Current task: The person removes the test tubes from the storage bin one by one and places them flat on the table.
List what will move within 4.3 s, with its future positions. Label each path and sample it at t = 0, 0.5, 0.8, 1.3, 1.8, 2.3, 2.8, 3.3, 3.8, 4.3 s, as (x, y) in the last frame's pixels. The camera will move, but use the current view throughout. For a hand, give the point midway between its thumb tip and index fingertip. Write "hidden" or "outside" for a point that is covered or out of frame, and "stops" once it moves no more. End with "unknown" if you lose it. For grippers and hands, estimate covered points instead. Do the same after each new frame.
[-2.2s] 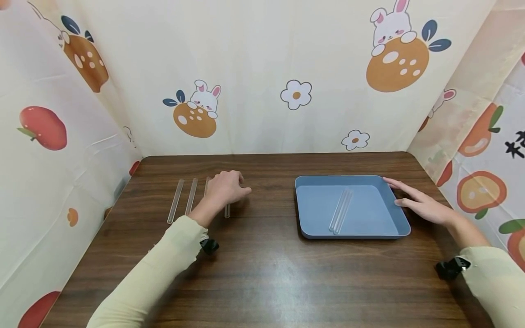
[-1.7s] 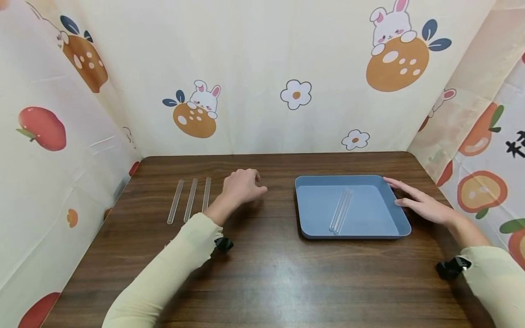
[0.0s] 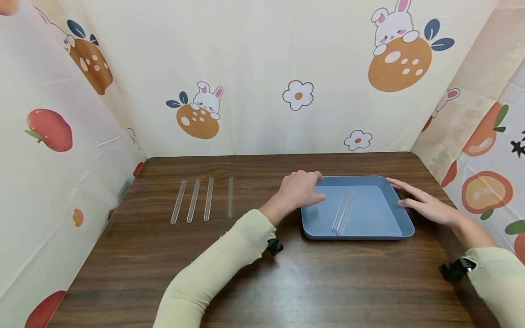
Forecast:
left hand: (323, 187) (337, 191) (342, 191) (347, 192) (348, 193) (348, 198) (346, 202) (346, 202) (346, 201) (346, 195)

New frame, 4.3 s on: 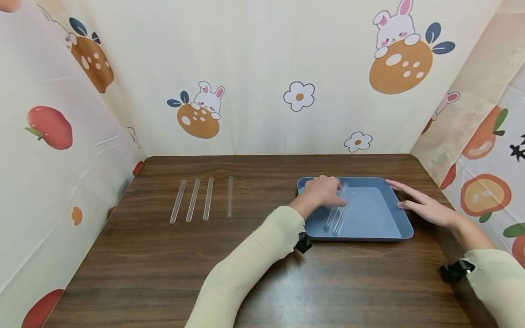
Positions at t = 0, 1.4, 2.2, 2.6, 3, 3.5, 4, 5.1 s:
clear glass test tube: (336, 206) (308, 192) (286, 187) (273, 184) (260, 184) (254, 189) (253, 195) (254, 197)
left hand: (346, 197) (314, 182) (290, 178) (276, 175) (262, 173) (255, 179) (255, 185) (254, 187)

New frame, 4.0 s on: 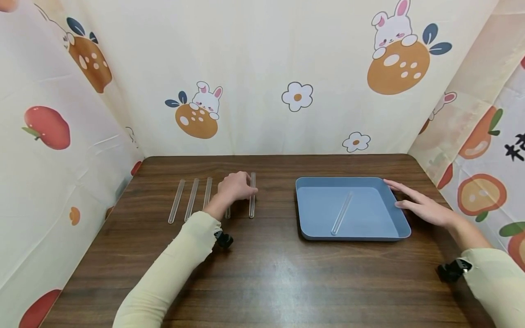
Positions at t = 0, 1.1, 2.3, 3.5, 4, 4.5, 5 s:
left hand: (253, 185) (253, 187) (254, 178) (300, 180) (317, 185) (337, 194) (351, 202)

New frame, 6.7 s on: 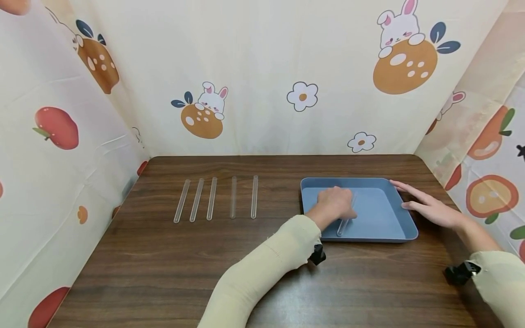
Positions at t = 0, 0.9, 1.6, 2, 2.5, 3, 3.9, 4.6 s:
clear glass test tube: (347, 215) (345, 208) (321, 204) (306, 199) (283, 193) (277, 194) stops
left hand: (351, 213) (349, 208) (326, 196) (309, 190) (285, 184) (278, 186) (275, 195) (275, 195)

